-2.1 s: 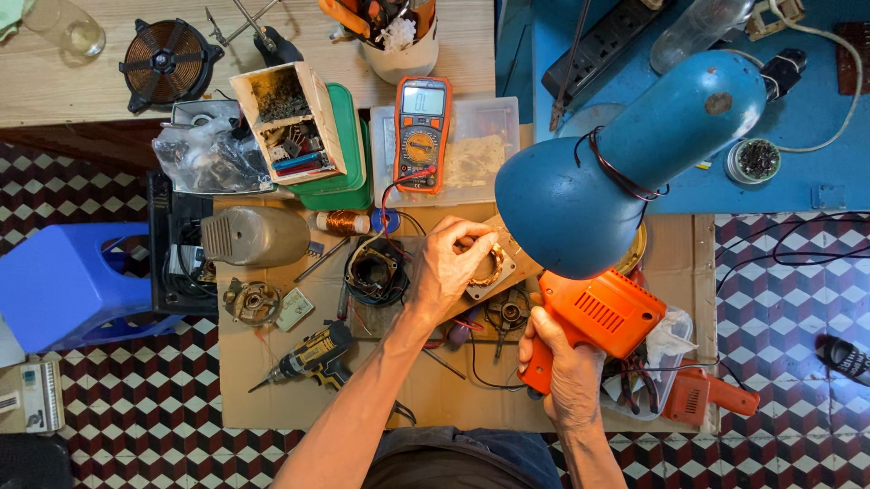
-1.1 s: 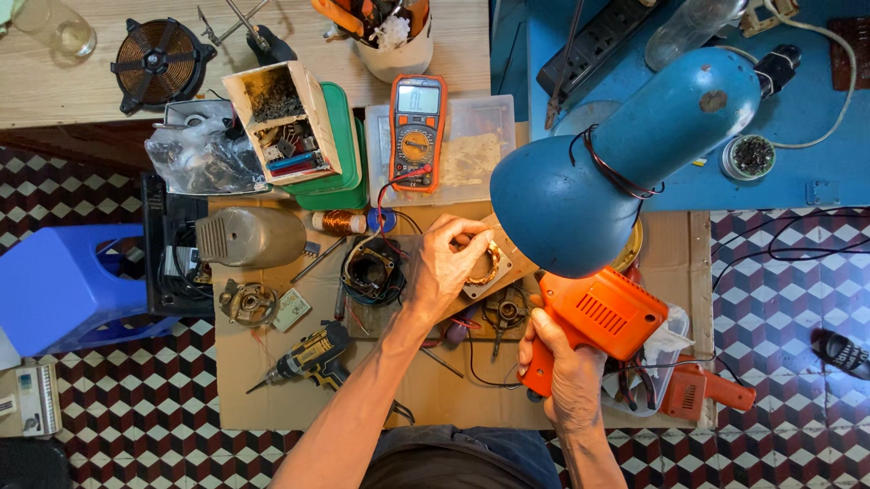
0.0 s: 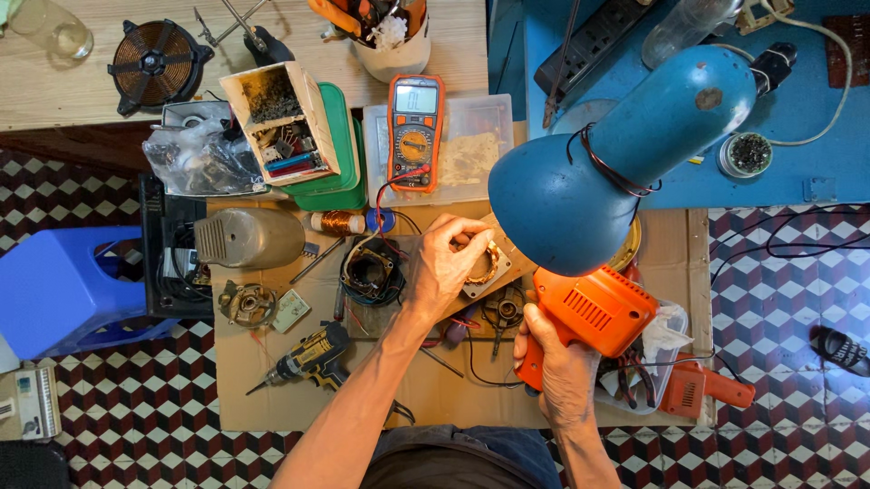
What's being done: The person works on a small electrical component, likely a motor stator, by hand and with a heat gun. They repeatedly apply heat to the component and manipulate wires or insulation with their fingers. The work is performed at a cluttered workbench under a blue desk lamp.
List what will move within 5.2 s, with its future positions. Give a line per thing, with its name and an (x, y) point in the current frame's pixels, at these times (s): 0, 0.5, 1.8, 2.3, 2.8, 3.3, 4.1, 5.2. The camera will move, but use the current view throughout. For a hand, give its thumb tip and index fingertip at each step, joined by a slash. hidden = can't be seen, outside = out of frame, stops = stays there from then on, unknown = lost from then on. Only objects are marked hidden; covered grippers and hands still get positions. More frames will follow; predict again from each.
orange soldering gun: (589, 311) (589, 311) outside outside outside (841, 168) stops
small square motor stator with copper windings: (484, 266) (483, 267) (495, 270) (491, 273) (499, 269) (503, 271) (498, 270) (496, 269)
left hand: (489, 237)/(484, 233) (488, 236)/(482, 233) (500, 234)/(494, 224) (494, 237)/(489, 226) (506, 233)/(499, 221) (510, 236)/(505, 225) (504, 247)/(502, 240) (493, 234)/(490, 232)
right hand: (530, 311)/(534, 295) (531, 310)/(533, 295) outside outside outside (856, 198)/outside (515, 249)/(529, 213) (540, 232)/(541, 230)

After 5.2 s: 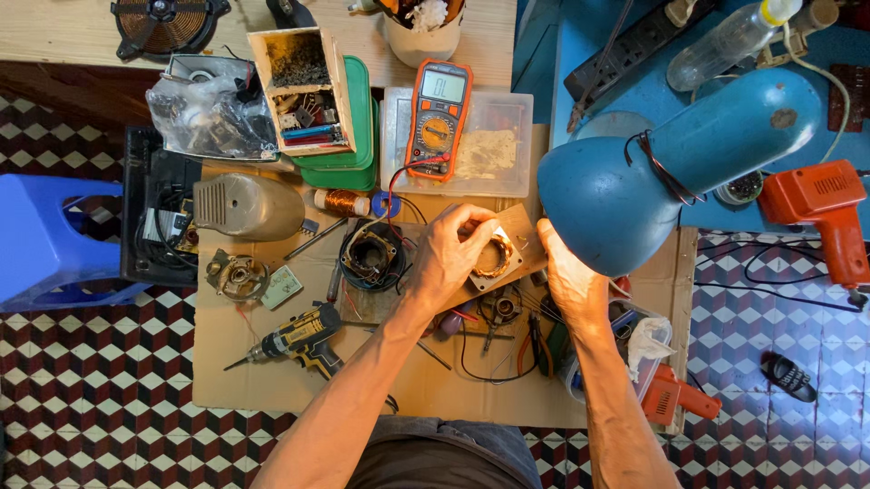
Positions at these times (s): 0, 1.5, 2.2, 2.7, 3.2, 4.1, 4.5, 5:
small square motor stator with copper windings: (493, 258) (516, 256) (519, 253) (517, 253) (511, 256) (510, 258) (517, 265) (517, 275)
left hand: (495, 223)/(491, 220) (517, 240)/(515, 215) (518, 233)/(513, 222) (520, 232)/(513, 227) (517, 235)/(513, 229) (516, 236)/(513, 230) (529, 235)/(523, 230) (530, 242)/(526, 237)
right hand: (543, 225)/(543, 223) (527, 225)/(532, 214) (533, 224)/(541, 210) (534, 222)/(539, 219) (547, 220)/(545, 216) (642, 254)/(639, 243) (647, 396)/(618, 395) (544, 371)/(564, 350)

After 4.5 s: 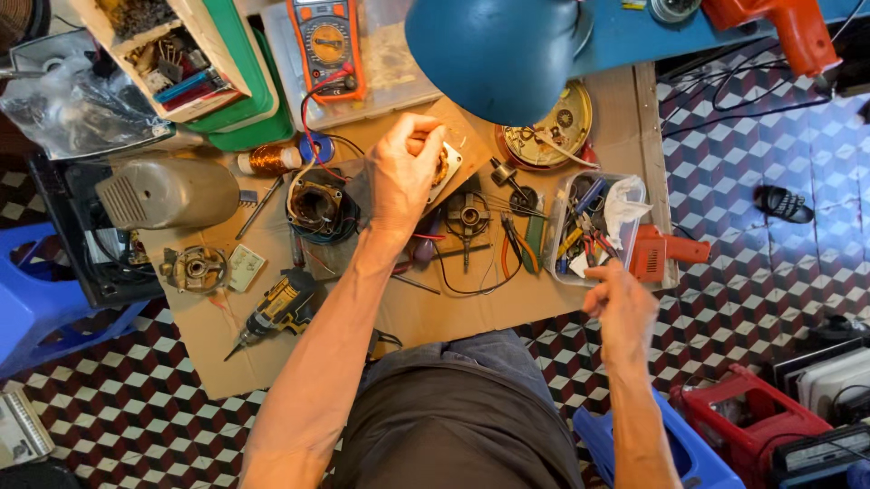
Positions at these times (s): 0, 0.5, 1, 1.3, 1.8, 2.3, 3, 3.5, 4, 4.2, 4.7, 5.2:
green utility knife: (534, 234) (534, 234) (541, 227) (531, 223) (569, 291) (495, 196) (535, 219) (502, 205) (469, 201) (470, 198) (713, 159) hidden
small square motor stator with copper windings: (440, 168) (442, 178) (449, 171) (447, 168) (437, 160) (427, 153) (430, 152) (428, 155) stops
blue desk lamp: (496, 38) (496, 38) (496, 38) (496, 38) (496, 38) (496, 38) (496, 38) (496, 38) (496, 38) (496, 38) (496, 38) outside
orange-handled pliers: (515, 247) (512, 246) (492, 255) stops
left hand: (441, 130)/(434, 127) (443, 137)/(439, 134) (448, 130)/(444, 131) (445, 126)/(441, 127) (438, 128)/(433, 123) (428, 125)/(422, 121) stops
right hand: (616, 265)/(589, 274) (517, 275)/(532, 249) (525, 251)/(543, 237) (514, 245)/(540, 232) (584, 276)/(547, 263) (495, 148)/(460, 148) (542, 201)/(514, 210) (493, 159)/(478, 136) (436, 141)/(436, 119) (438, 138)/(434, 118) (644, 82)/(662, 63) outside

